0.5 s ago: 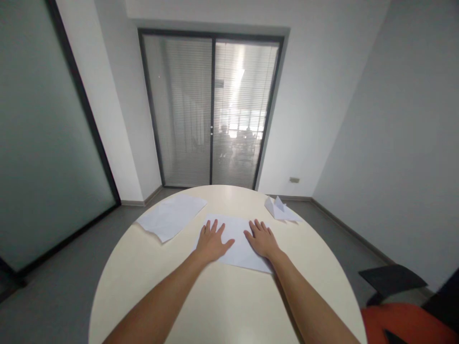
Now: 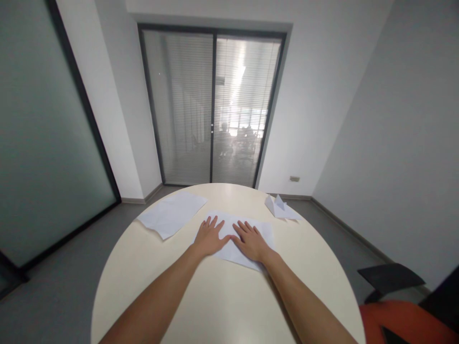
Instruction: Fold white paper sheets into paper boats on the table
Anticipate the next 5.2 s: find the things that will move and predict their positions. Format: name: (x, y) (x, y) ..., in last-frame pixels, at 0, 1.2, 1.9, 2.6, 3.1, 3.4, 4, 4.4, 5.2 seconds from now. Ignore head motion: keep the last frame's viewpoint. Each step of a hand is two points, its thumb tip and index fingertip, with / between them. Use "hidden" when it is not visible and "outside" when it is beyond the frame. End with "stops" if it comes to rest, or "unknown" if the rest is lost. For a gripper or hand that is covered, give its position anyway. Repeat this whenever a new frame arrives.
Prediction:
white paper sheet: (236, 239) (236, 233) (238, 234) (239, 222) (241, 214) (236, 209) (246, 211) (239, 227) (236, 230)
left hand: (231, 236)/(224, 222) (233, 238)/(232, 226) (230, 237)/(232, 230) (232, 241)/(236, 233) (228, 228)/(229, 217) (217, 214)/(208, 199) (225, 215)/(223, 220) (219, 223)/(217, 221) (229, 240)/(231, 228)
right hand: (232, 236)/(233, 225) (244, 232)/(248, 223) (255, 231)/(251, 228) (236, 243)/(233, 236) (250, 224)/(247, 226) (259, 214)/(256, 215) (274, 206)/(271, 207) (264, 217)/(265, 212) (240, 243)/(238, 227)

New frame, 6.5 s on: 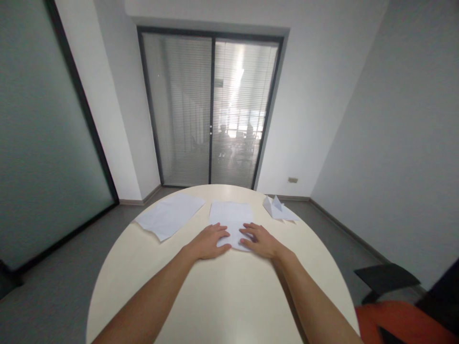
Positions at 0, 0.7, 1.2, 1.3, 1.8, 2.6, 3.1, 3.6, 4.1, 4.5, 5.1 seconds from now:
white paper sheet: (233, 226) (232, 219) (233, 219) (232, 219) (234, 218) (234, 218) (236, 215) (235, 216) (233, 218) (230, 225) (237, 240)
left hand: (230, 247)/(231, 237) (222, 234)/(223, 230) (213, 221)/(210, 225) (213, 220)/(210, 224) (211, 218)/(209, 220) (211, 217)/(210, 217) (214, 221)/(215, 223) (213, 224)/(212, 226) (211, 223)/(209, 214) (211, 223)/(209, 212) (233, 248)/(228, 228)
right hand: (241, 241)/(240, 231) (250, 229)/(252, 235) unknown

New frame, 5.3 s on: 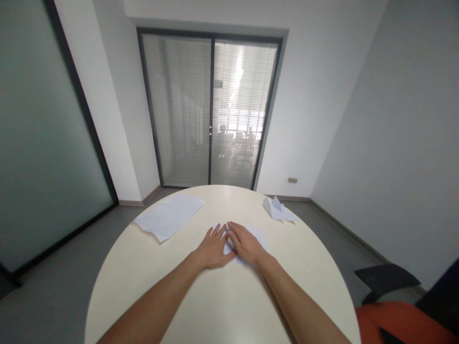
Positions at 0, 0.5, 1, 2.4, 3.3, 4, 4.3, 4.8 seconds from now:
white paper sheet: (237, 244) (234, 244) (231, 242) (229, 236) (233, 238) (232, 234) (232, 230) (236, 227)
left hand: (237, 252)/(231, 230) (233, 247)/(229, 230) (225, 239)/(222, 225) (219, 232)/(220, 228) (230, 251)/(234, 235) (232, 248)/(232, 234) (228, 238)/(227, 232) (219, 234)/(221, 234)
right hand: (231, 232)/(227, 224) (235, 235)/(239, 224) (234, 239)/(240, 225) (238, 242)/(236, 228) (238, 240)/(235, 229) (237, 252)/(234, 232) (244, 246)/(239, 235) (253, 229)/(256, 232)

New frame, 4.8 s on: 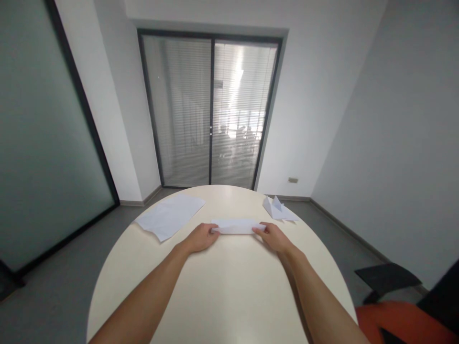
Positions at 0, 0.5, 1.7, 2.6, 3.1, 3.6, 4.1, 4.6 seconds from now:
white paper sheet: (236, 226) (236, 224) (241, 245) (235, 244) (237, 243) (238, 242) (235, 244) (228, 235)
left hand: (219, 233)/(220, 234) (216, 220)/(215, 225) (232, 254)/(237, 234) (232, 246)/(232, 231) (233, 247)/(228, 236) (228, 241)/(228, 237) (228, 243)/(231, 233) (223, 236)/(221, 228)
right hand: (253, 228)/(255, 231) (252, 231)/(250, 230) (250, 226)/(247, 219) (235, 236)/(234, 225) (248, 230)/(248, 221) (242, 235)/(243, 225) (235, 240)/(233, 229) (235, 237)/(230, 229)

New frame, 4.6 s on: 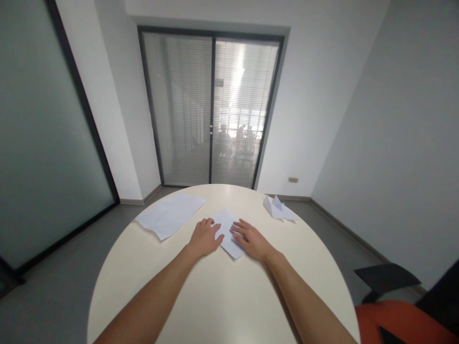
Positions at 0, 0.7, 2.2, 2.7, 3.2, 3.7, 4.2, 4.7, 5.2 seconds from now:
white paper sheet: (228, 234) (229, 233) (230, 231) (230, 228) (229, 225) (229, 223) (229, 224) stops
left hand: (223, 235)/(221, 227) (218, 233)/(221, 226) (222, 235)/(224, 228) (221, 233)/(225, 230) (227, 236)/(228, 235) (225, 233)/(227, 233) (224, 234)/(226, 232) (225, 234)/(232, 234) (230, 241)/(233, 239)
right hand: (236, 236)/(230, 228) (238, 234)/(232, 229) (241, 235)/(238, 233) (237, 255)/(235, 235) (240, 246)/(237, 235) (244, 237)/(245, 237) (247, 228)/(244, 222) (246, 231)/(239, 228) (235, 237)/(237, 225)

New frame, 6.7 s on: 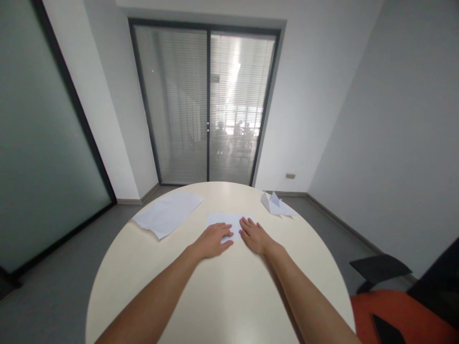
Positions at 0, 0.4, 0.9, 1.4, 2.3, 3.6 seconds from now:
white paper sheet: (229, 227) (228, 226) (228, 230) (228, 233) (232, 237) (224, 229)
left hand: (232, 243)/(234, 236) (232, 242)/(234, 233) (232, 251)/(236, 238) (233, 253)/(240, 242) (234, 258)/(242, 242) (231, 244)/(232, 230)

